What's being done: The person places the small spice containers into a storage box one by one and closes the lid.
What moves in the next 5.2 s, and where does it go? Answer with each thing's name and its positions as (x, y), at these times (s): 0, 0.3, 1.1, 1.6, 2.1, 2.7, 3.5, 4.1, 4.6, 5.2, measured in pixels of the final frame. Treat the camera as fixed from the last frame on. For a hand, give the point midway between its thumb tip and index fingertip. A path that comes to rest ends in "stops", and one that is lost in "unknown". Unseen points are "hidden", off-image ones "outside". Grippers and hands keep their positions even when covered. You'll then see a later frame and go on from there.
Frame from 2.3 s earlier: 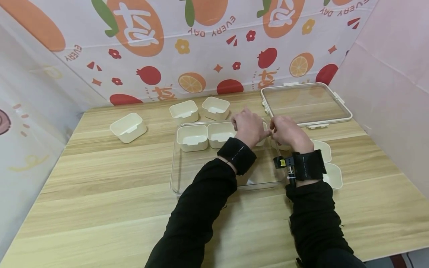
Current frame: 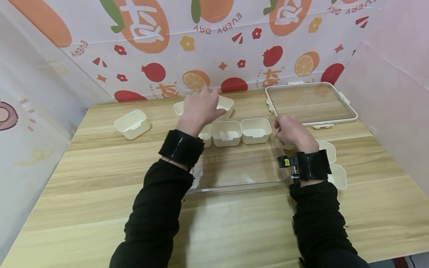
small cream spice container: (133, 124) (133, 124) (133, 124) (133, 124) (134, 117) (135, 118) (135, 115) (142, 107) (153, 112) (171, 121)
left hand: (209, 104) (193, 102) (149, 111) (132, 118) (128, 124) (120, 122) (121, 118) (131, 113) (144, 114) (160, 124)

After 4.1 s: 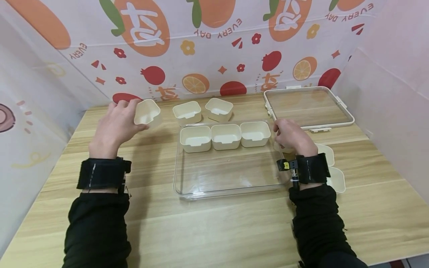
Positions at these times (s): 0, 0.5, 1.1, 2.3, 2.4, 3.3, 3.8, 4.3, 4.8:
small cream spice container: (147, 113) (158, 118) (176, 127) (202, 153) (202, 153) (201, 156) (201, 157) (197, 157) (197, 157)
left hand: (131, 116) (145, 118) (161, 128) (187, 154) (187, 155) (183, 159) (182, 160) (186, 155) (176, 129)

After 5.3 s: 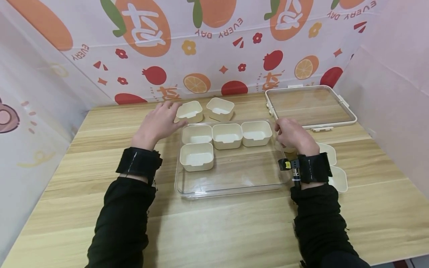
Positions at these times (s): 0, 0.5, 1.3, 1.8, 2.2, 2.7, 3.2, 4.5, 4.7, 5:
small cream spice container: (190, 112) (190, 112) (191, 112) (191, 112) (190, 112) (190, 112) (188, 114) (192, 101) (196, 102) (203, 106)
left hand: (172, 113) (170, 111) (175, 110) (174, 111) (171, 113) (171, 113) (168, 120) (173, 104) (178, 107) (183, 111)

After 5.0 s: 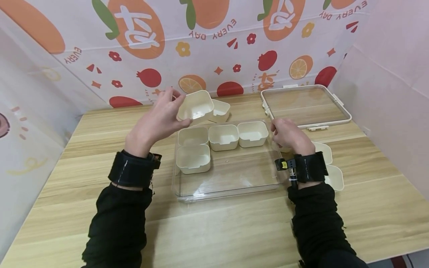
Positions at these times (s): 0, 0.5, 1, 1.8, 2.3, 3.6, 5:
small cream spice container: (196, 106) (208, 120) (220, 133) (227, 145) (233, 150) (229, 154) (226, 155)
left hand: (177, 112) (188, 121) (201, 135) (208, 146) (212, 151) (206, 157) (163, 135)

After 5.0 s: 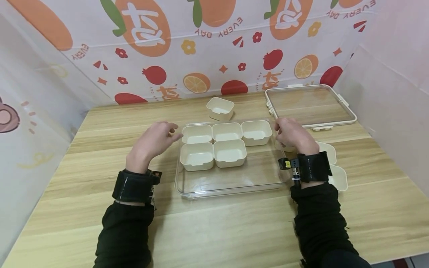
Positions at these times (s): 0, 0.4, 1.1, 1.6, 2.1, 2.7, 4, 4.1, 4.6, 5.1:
right hand: (267, 133) (267, 134) (267, 133) (266, 134) (264, 110) (234, 92) (216, 107) stops

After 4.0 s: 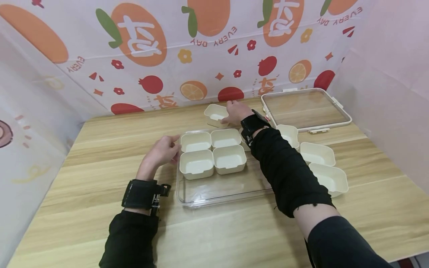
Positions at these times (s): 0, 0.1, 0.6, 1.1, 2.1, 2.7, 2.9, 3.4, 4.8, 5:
small cream spice container: (216, 115) (216, 114) (216, 115) (215, 114) (218, 102) (225, 103) (227, 106) (232, 111) (256, 141) (259, 143)
right hand: (213, 113) (212, 113) (211, 113) (211, 113) (214, 97) (221, 100) (223, 104) (228, 110) (253, 137) (256, 140)

